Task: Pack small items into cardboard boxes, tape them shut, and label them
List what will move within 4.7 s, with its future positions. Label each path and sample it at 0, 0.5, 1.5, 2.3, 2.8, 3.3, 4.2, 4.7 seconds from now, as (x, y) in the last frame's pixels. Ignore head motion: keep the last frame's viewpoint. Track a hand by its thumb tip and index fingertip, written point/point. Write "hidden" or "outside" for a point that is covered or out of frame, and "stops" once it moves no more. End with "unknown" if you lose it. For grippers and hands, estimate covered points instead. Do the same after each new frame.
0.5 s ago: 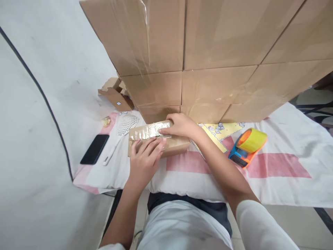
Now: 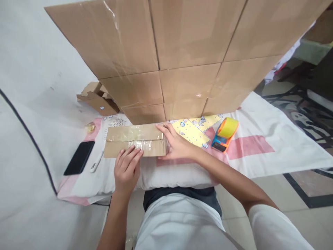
small taped cardboard box: (136, 141) (149, 147) stops
small white label sticker: (203, 119) (203, 119) (200, 118) (199, 127) (197, 129) (195, 131) stops
left hand: (137, 159)/(145, 152) (144, 162)/(151, 155) (151, 174)/(157, 177) (197, 130)/(196, 131) (196, 131)/(195, 133) (194, 132)/(194, 133) (191, 133)/(191, 133) (191, 134)/(191, 134)
right hand: (162, 160)/(156, 125) (193, 134)/(190, 123) (203, 120)/(200, 118) (202, 122)/(204, 125) (203, 122)/(201, 121) (199, 132)/(196, 130) (205, 123)/(203, 124) (200, 130)/(196, 128)

